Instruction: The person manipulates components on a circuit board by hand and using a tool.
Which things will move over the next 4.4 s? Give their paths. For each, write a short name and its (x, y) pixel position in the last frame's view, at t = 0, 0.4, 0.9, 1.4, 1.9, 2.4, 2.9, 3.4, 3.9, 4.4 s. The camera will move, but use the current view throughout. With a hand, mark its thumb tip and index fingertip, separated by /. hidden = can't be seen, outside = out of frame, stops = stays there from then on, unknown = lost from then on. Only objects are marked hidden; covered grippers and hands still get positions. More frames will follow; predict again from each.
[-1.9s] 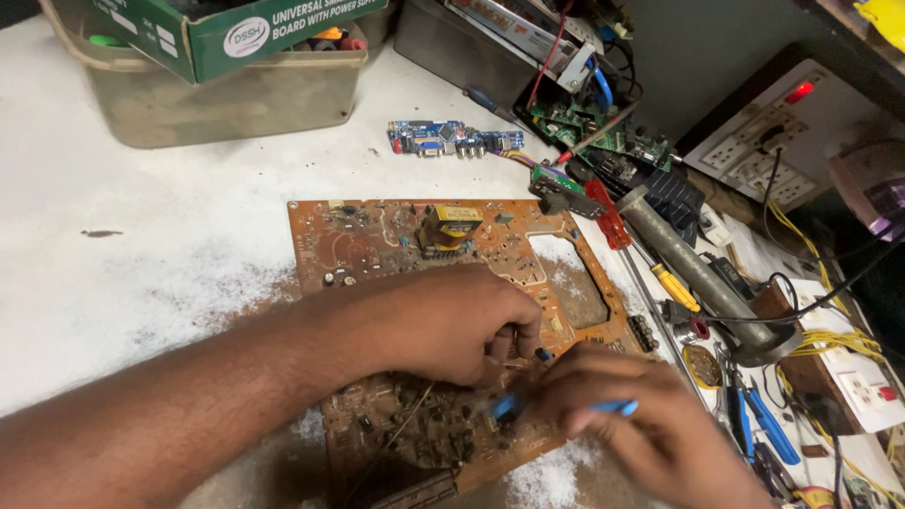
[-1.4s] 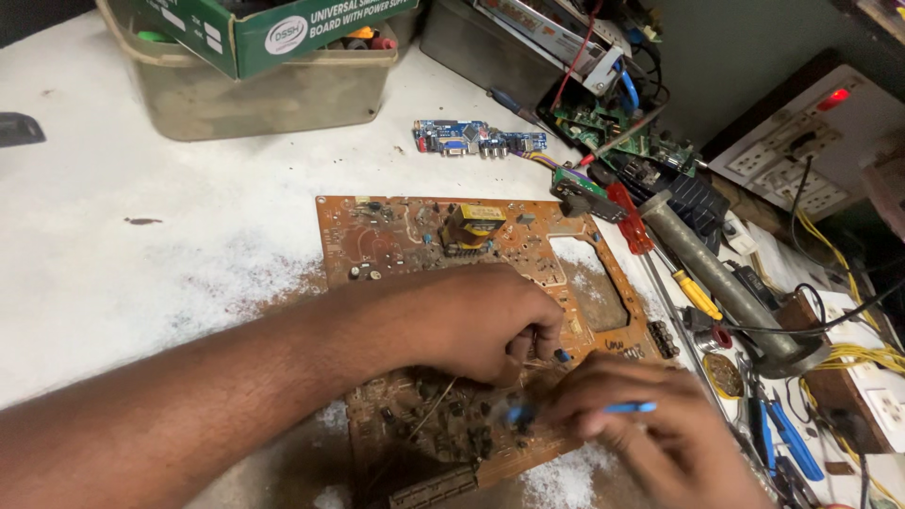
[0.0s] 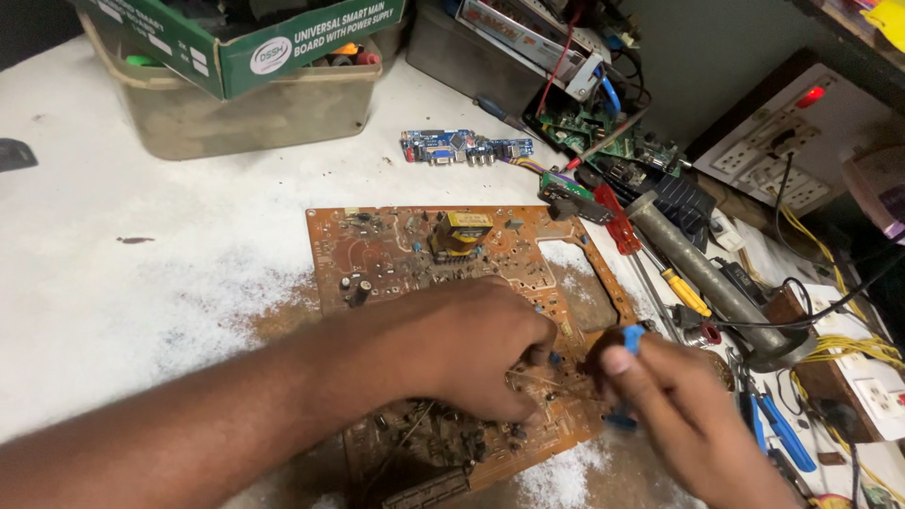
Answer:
small blue cleaning brush: (626, 370) (584, 398) (592, 383) (599, 424) (596, 438) (621, 414) (623, 417) (612, 412) (633, 378) (607, 422)
left hand: (520, 408)/(521, 368) (502, 397)/(518, 376) (489, 393)/(518, 377) (491, 393)/(521, 371) (481, 384)/(517, 370) (483, 390)/(520, 379) (480, 387)/(518, 375) (490, 394)/(516, 379) (490, 389)/(512, 379) (481, 387)/(515, 377)
right hand: (620, 354)/(609, 382) (541, 438)/(551, 419) (534, 403)/(533, 401) (538, 449)/(527, 435) (535, 459)/(515, 450) (558, 443)/(546, 433) (562, 444)/(548, 444) (539, 440)/(537, 418) (565, 395)/(554, 389) (588, 440)/(578, 439)

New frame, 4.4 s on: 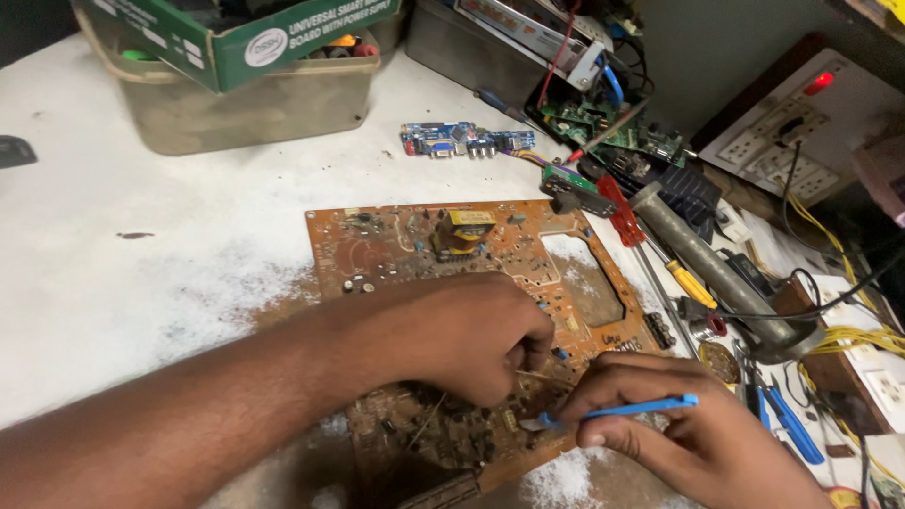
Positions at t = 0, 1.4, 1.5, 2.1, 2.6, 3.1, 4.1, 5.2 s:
small blue cleaning brush: (611, 411) (596, 408) (586, 399) (561, 408) (530, 409) (740, 342) (601, 393) (593, 401)
left hand: (485, 379)/(519, 368) (486, 378)/(523, 373) (489, 381)/(523, 371) (488, 371)/(527, 368) (489, 367)/(513, 371) (496, 356)/(527, 370) (513, 368)/(534, 356) (506, 402)/(526, 410)
right hand: (592, 429)/(583, 429) (578, 412)/(564, 411) (563, 425)/(552, 424) (528, 430)/(518, 423) (514, 434)/(505, 430) (723, 342)/(689, 340) (587, 409)/(582, 409) (586, 422)/(575, 414)

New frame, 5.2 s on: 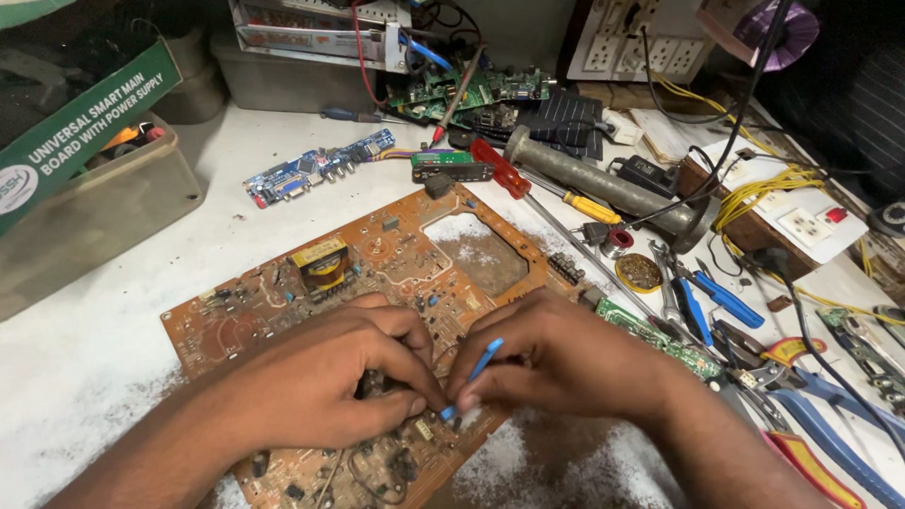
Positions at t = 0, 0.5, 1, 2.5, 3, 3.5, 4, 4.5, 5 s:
small blue cleaning brush: (471, 379) (512, 347) (565, 307) (505, 296) (491, 261) (489, 277) (510, 255) (484, 260) (494, 264)
left hand: (406, 412)/(433, 409) (396, 388)/(417, 382) (407, 387)/(424, 383) (411, 408)/(431, 395) (406, 413)/(430, 394) (405, 413)/(430, 392) (399, 411)/(427, 389) (399, 411)/(423, 397) (398, 405)/(422, 398)
right hand: (466, 403)/(459, 398) (492, 370)/(484, 368) (558, 324)/(555, 326) (496, 320)/(489, 321) (480, 272)/(483, 264) (478, 268)/(491, 287) (497, 256)/(506, 281) (468, 276)/(486, 287) (472, 277)/(478, 281)

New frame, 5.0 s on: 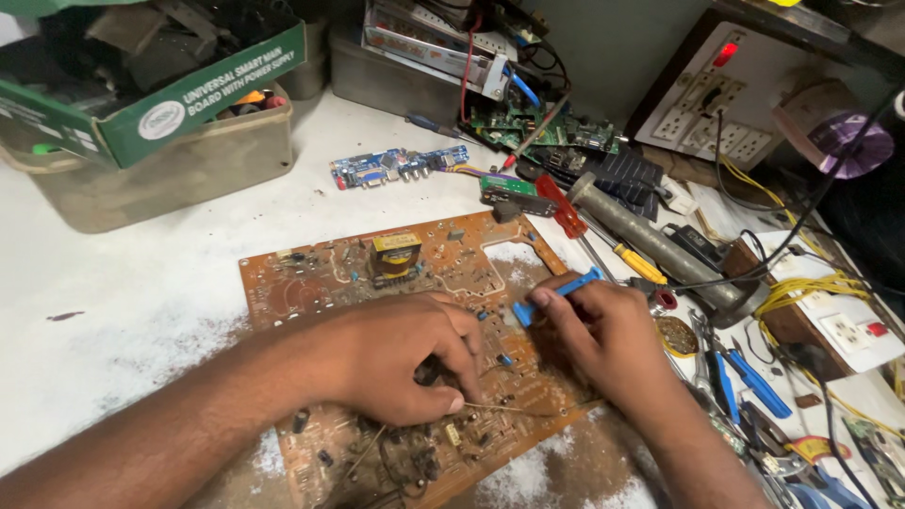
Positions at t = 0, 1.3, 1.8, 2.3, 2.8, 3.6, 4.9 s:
small blue cleaning brush: (554, 296) (588, 282) (478, 238) (498, 226) (477, 254) (476, 230) (503, 241)
left hand: (447, 407)/(467, 407) (432, 348)/(459, 368) (394, 243)/(405, 227) (394, 238)/(408, 214) (398, 240)/(412, 221) (401, 245)/(415, 221) (397, 248)/(412, 228)
right hand: (531, 303)/(534, 308) (560, 276)/(550, 279) (477, 234)/(475, 243) (494, 230)/(490, 247) (475, 258)/(497, 267) (469, 235)/(462, 253) (495, 233)/(496, 254)

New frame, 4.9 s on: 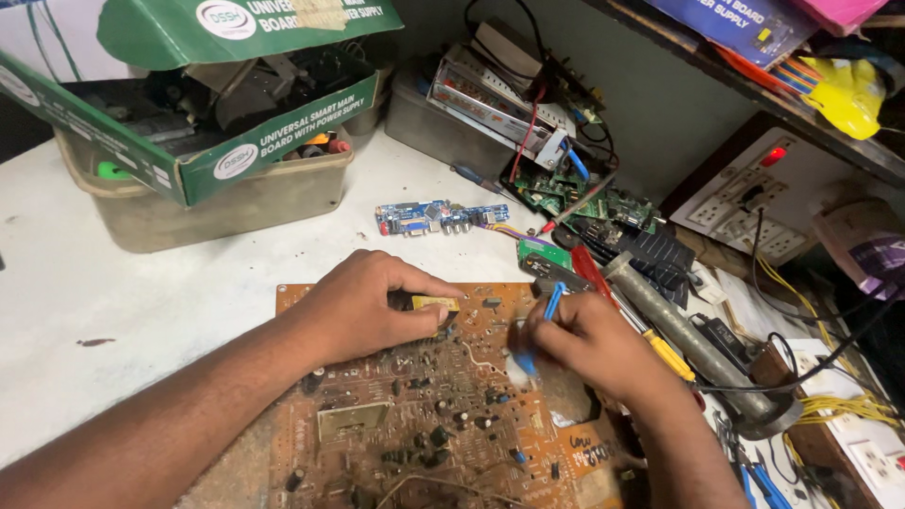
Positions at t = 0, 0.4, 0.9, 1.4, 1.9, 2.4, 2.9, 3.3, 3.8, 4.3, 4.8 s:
small blue cleaning brush: (540, 327) (540, 302) (509, 312) (506, 300) (509, 304) (557, 285) (595, 285) (593, 298) (616, 303) (572, 299) (477, 344)
right hand: (534, 318)/(530, 337) (529, 309)/(515, 321) (509, 317)/(503, 316) (497, 308)/(486, 309) (504, 304)/(495, 311) (543, 295)/(543, 309) (573, 298)/(579, 310) (579, 300)/(588, 315) (605, 308)/(611, 331) (576, 296)/(573, 308) (470, 357)/(452, 355)

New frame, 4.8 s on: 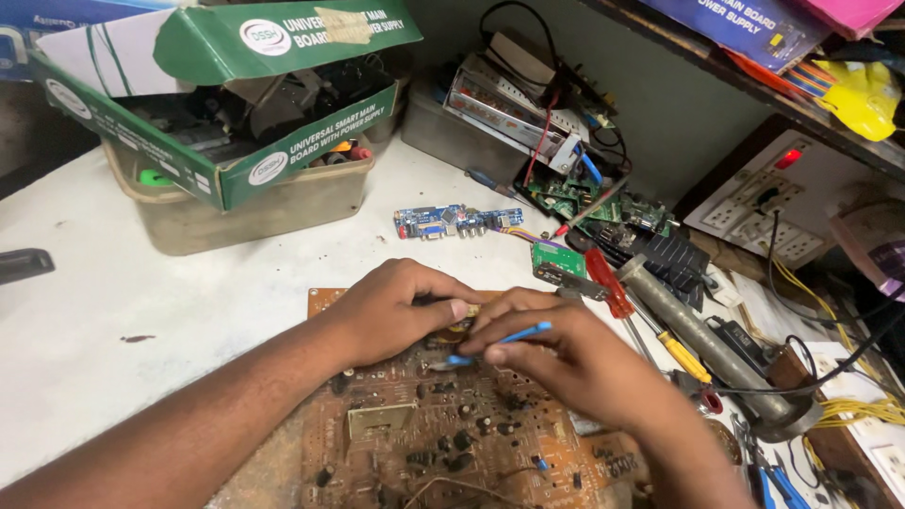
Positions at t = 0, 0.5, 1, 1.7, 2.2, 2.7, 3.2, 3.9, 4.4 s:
small blue cleaning brush: (495, 345) (455, 348) (469, 340) (458, 354) (454, 336) (441, 359) (420, 434) (400, 459) (505, 356)
left hand: (465, 312)/(479, 304) (457, 299)/(475, 300) (457, 298)/(475, 301) (457, 300)/(475, 304) (435, 265)/(466, 267) (422, 236)/(451, 244) (427, 246)/(449, 248) (432, 255)/(450, 255) (446, 281)/(461, 277)
right hand: (489, 357)/(472, 356) (459, 363)/(448, 347) (469, 355)/(466, 345) (447, 364)/(443, 357) (442, 348)/(439, 328) (441, 368)/(438, 357) (408, 462)/(398, 458) (403, 476)/(379, 453) (524, 385)/(527, 372)

